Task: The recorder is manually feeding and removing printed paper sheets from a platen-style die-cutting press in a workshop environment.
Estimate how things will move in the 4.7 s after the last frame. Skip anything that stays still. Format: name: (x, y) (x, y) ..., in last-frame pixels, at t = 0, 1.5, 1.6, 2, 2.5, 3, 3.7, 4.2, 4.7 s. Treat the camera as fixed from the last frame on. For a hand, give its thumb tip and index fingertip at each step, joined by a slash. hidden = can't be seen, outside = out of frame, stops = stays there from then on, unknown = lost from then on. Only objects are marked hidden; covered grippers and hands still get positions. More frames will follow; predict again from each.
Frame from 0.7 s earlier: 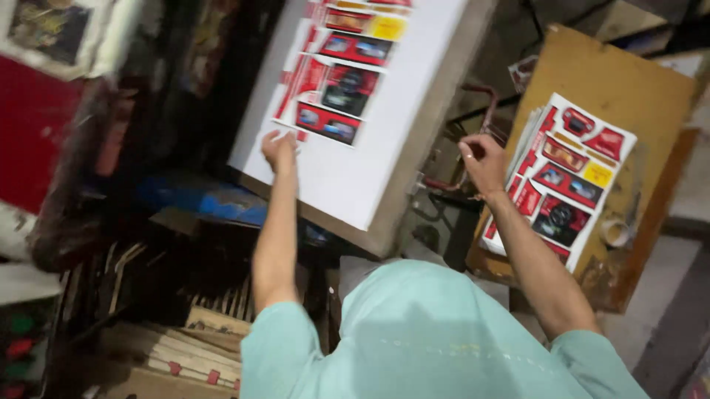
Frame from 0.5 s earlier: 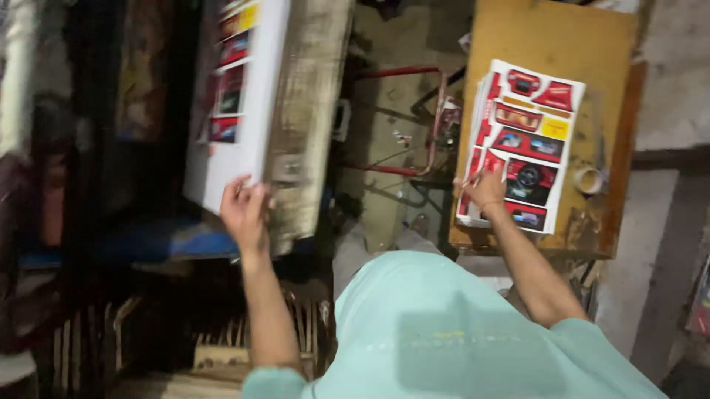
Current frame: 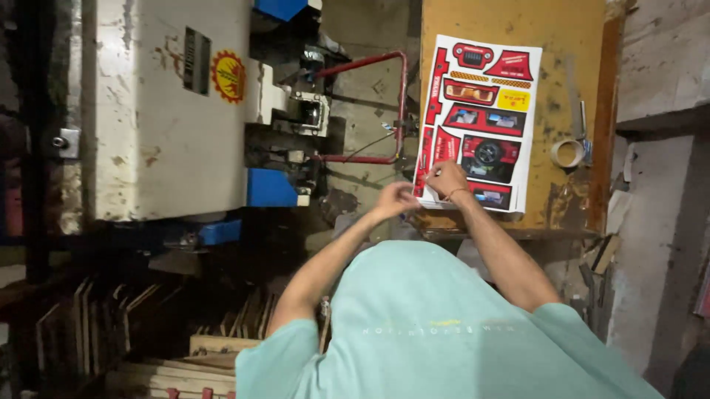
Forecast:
red printed sticker sheet: (479, 124) (218, 49) (214, 48) (119, 40) (119, 40) (119, 40) (119, 40) hidden hidden
red printed sticker sheet: hidden (464, 100) (464, 100) (464, 100) (479, 122) (466, 93) (275, 59) (245, 51) hidden
left hand: (414, 202)/(413, 186) (218, 122)/(213, 124) (217, 122)/(213, 124) (189, 172)/(179, 165) (420, 199)/(417, 190) (449, 147)/(437, 133) (239, 127)/(232, 129) (216, 131)/(212, 134) (271, 162)/(266, 152)
right hand: (424, 180)/(435, 179) (306, 102)/(307, 88) (302, 102)/(301, 89) (404, 142)/(416, 141) (425, 173)/(434, 173) (482, 166)/(477, 152) (326, 109)/(330, 92) (312, 98)/(309, 84) (418, 169)/(435, 166)

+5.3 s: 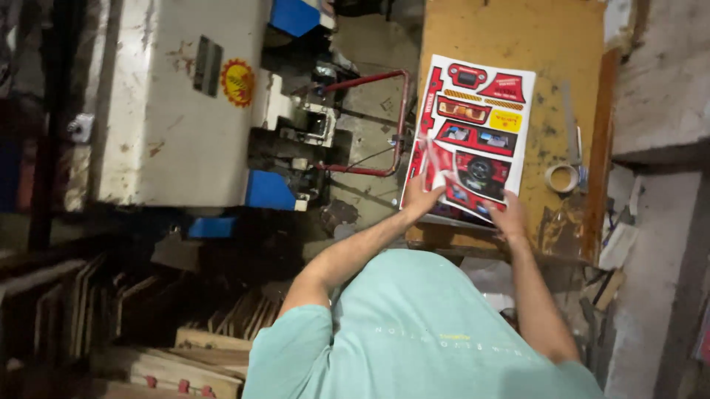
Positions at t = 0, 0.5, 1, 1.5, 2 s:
red printed sticker sheet: (475, 142) (367, 79) (281, 56) (225, 54) hidden
left hand: (445, 189)/(439, 176) (306, 140)/(303, 127) (243, 118)/(239, 122) (208, 148)/(201, 144) (349, 189)/(348, 178)
right hand: (483, 201)/(497, 191) (420, 149)/(419, 128) (332, 114)/(336, 99) (377, 129)/(382, 127) (416, 191)/(425, 194)

